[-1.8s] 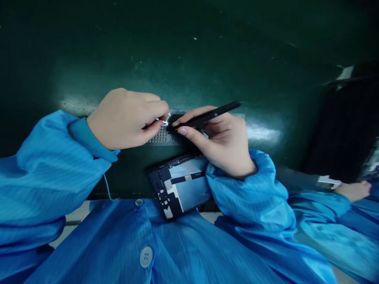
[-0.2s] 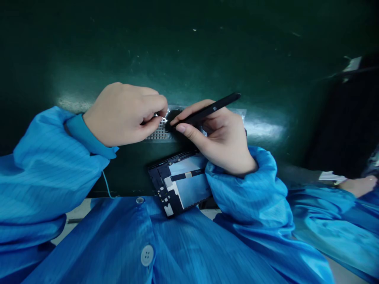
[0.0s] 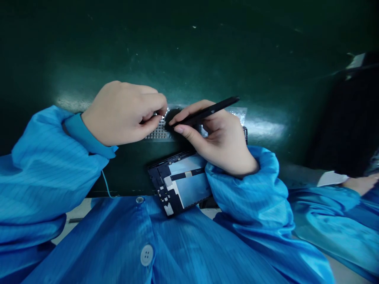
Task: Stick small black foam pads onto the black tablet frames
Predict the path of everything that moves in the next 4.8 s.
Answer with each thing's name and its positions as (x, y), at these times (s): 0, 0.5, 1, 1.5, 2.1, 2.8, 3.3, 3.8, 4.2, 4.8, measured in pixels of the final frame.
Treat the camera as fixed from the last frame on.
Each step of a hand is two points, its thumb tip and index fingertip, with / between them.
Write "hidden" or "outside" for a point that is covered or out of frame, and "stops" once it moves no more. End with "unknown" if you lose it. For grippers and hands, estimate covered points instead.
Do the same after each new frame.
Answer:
black tweezers: (204, 114) (270, 154) (263, 155) (204, 115) (294, 145) (203, 119) (289, 150) (273, 151) (277, 156) (292, 148)
right hand: (171, 127)/(171, 122) (241, 147)/(242, 148) (227, 146)/(230, 145) (173, 129)/(172, 122) (251, 135)/(250, 135) (174, 132)/(172, 125) (252, 139)/(255, 137) (237, 142)/(243, 140) (242, 144)/(244, 142) (240, 139)/(244, 133)

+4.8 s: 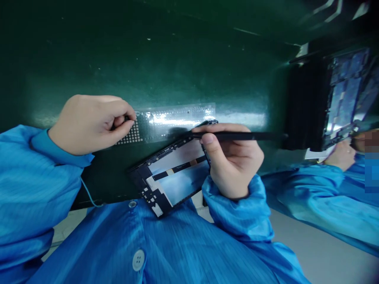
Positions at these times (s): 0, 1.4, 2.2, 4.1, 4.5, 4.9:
black tweezers: (238, 136) (259, 180) (277, 206) hidden (295, 200) (224, 91)
black tablet frame: (178, 169) (184, 164) (179, 161) outside stops
black tablet frame: hidden hidden hidden hidden (212, 114) (172, 170)
left hand: (132, 119)/(129, 122) (167, 173)/(158, 145) (176, 177)/(159, 141) (202, 108)/(190, 111) (226, 120)/(200, 99) (155, 125)/(146, 121)
right hand: (200, 134)/(202, 128) (235, 174)/(236, 173) (253, 190)/(244, 189) unknown

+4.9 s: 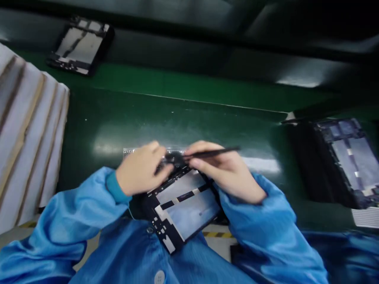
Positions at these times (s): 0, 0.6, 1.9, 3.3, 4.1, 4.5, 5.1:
black tweezers: (210, 153) (173, 142) (170, 146) (186, 200) (200, 154) (212, 176) (174, 150)
left hand: (171, 165)/(165, 161) (153, 156)/(153, 158) (154, 160)/(155, 160) stops
right hand: (185, 161)/(182, 154) (159, 152)/(159, 148) (156, 158)/(160, 151) (168, 195)/(163, 187) (183, 158)/(184, 156) (191, 174)/(192, 172) (158, 160)/(159, 156)

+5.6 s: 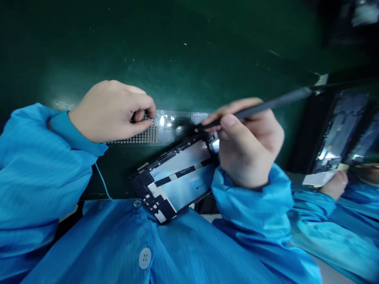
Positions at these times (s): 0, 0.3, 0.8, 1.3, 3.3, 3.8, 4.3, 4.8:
black tweezers: (255, 110) (247, 144) (215, 121) (187, 107) hidden hidden hidden (345, 219)
black tablet frame: hidden hidden hidden hidden outside outside outside (238, 175)
left hand: (148, 119)/(148, 120) (148, 118)/(148, 119) (148, 120)/(149, 120) (148, 121)/(150, 121) (113, 71)/(98, 40) (155, 123)/(166, 106) (242, 80)/(213, 95) (219, 167)/(209, 149)
right hand: (217, 114)/(214, 114) (214, 141)/(217, 138) (177, 132)/(176, 126) (158, 122)/(159, 118) unknown

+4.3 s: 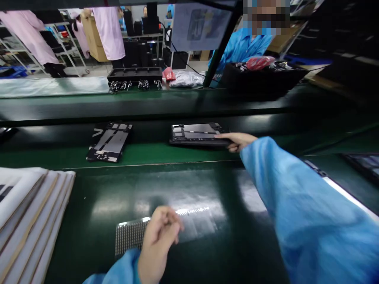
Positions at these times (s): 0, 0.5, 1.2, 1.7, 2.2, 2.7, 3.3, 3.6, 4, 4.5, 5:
black tweezers: hidden outside (167, 227) (187, 255) outside (173, 235) (197, 274) outside (189, 263) (171, 234) (223, 272)
black tablet frame: (199, 135) outside outside stops
left hand: (178, 216)/(177, 216) outside/(192, 261) (150, 234)/(147, 235) (150, 236)/(146, 234) (152, 232)/(148, 231) (152, 236)/(153, 238) (152, 234)/(153, 236) stops
right hand: (212, 133)/(216, 139) outside (157, 240)/(155, 236) (172, 259)/(170, 251) outside (161, 244)/(160, 240) (181, 269)/(180, 259) outside/(177, 280) (171, 264)/(167, 255) (158, 246)/(157, 241) (207, 264)/(209, 261)

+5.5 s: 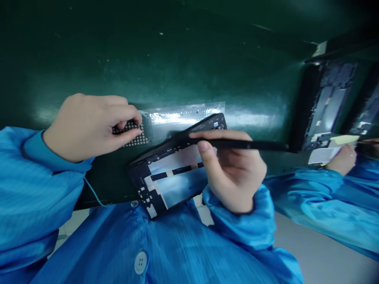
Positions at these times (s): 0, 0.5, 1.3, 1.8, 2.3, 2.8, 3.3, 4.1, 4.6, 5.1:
black tweezers: (238, 144) (171, 120) (240, 147) (175, 123) (187, 118) (257, 190) (254, 193) hidden hidden hidden
black tablet frame: (178, 168) (178, 168) (178, 168) (178, 168) (178, 168) (193, 164) (204, 165) hidden hidden hidden
left hand: (139, 124)/(135, 125) (137, 126)/(135, 126) (146, 127)/(135, 123) (144, 126)/(132, 121) (139, 125)/(132, 120) (165, 172)/(158, 134) (183, 177)/(159, 133) unknown
right hand: (193, 142)/(194, 133) (151, 136)/(146, 131) (213, 143)/(216, 138) (154, 136)/(151, 131) (164, 134)/(162, 129) (235, 184)/(237, 182) (232, 185)/(239, 184) outside outside unknown

